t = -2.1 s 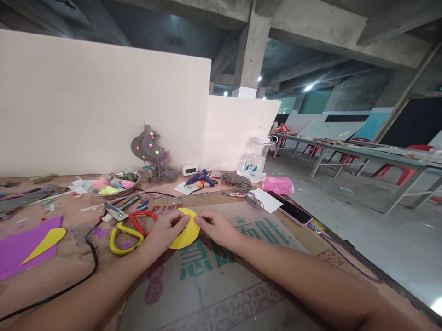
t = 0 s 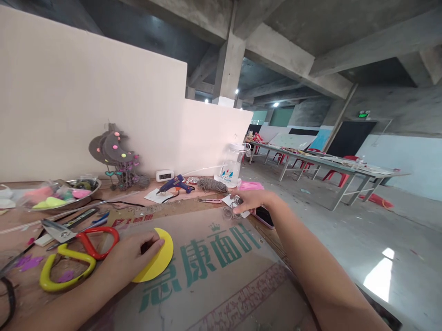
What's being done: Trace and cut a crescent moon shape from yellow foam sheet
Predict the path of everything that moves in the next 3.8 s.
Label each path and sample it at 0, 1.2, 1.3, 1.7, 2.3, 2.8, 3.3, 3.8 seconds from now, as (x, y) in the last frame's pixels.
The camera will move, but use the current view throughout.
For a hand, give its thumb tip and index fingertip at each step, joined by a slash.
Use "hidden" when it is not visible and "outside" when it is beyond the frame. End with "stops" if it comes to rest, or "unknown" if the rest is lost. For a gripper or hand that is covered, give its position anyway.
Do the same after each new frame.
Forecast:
left hand: (163, 242)/(150, 256) (164, 240)/(153, 254) (164, 239)/(152, 254) (163, 240)/(152, 254) (163, 241)/(153, 255) (163, 241)/(150, 256) (161, 239)/(156, 250) (158, 240)/(156, 249)
right hand: (235, 212)/(232, 201) (232, 194)/(233, 193) (233, 197)/(232, 198) (232, 189)/(233, 192) (238, 197)/(237, 198) (215, 169)/(216, 177) (168, 186)/(171, 191) (144, 194)/(138, 187)

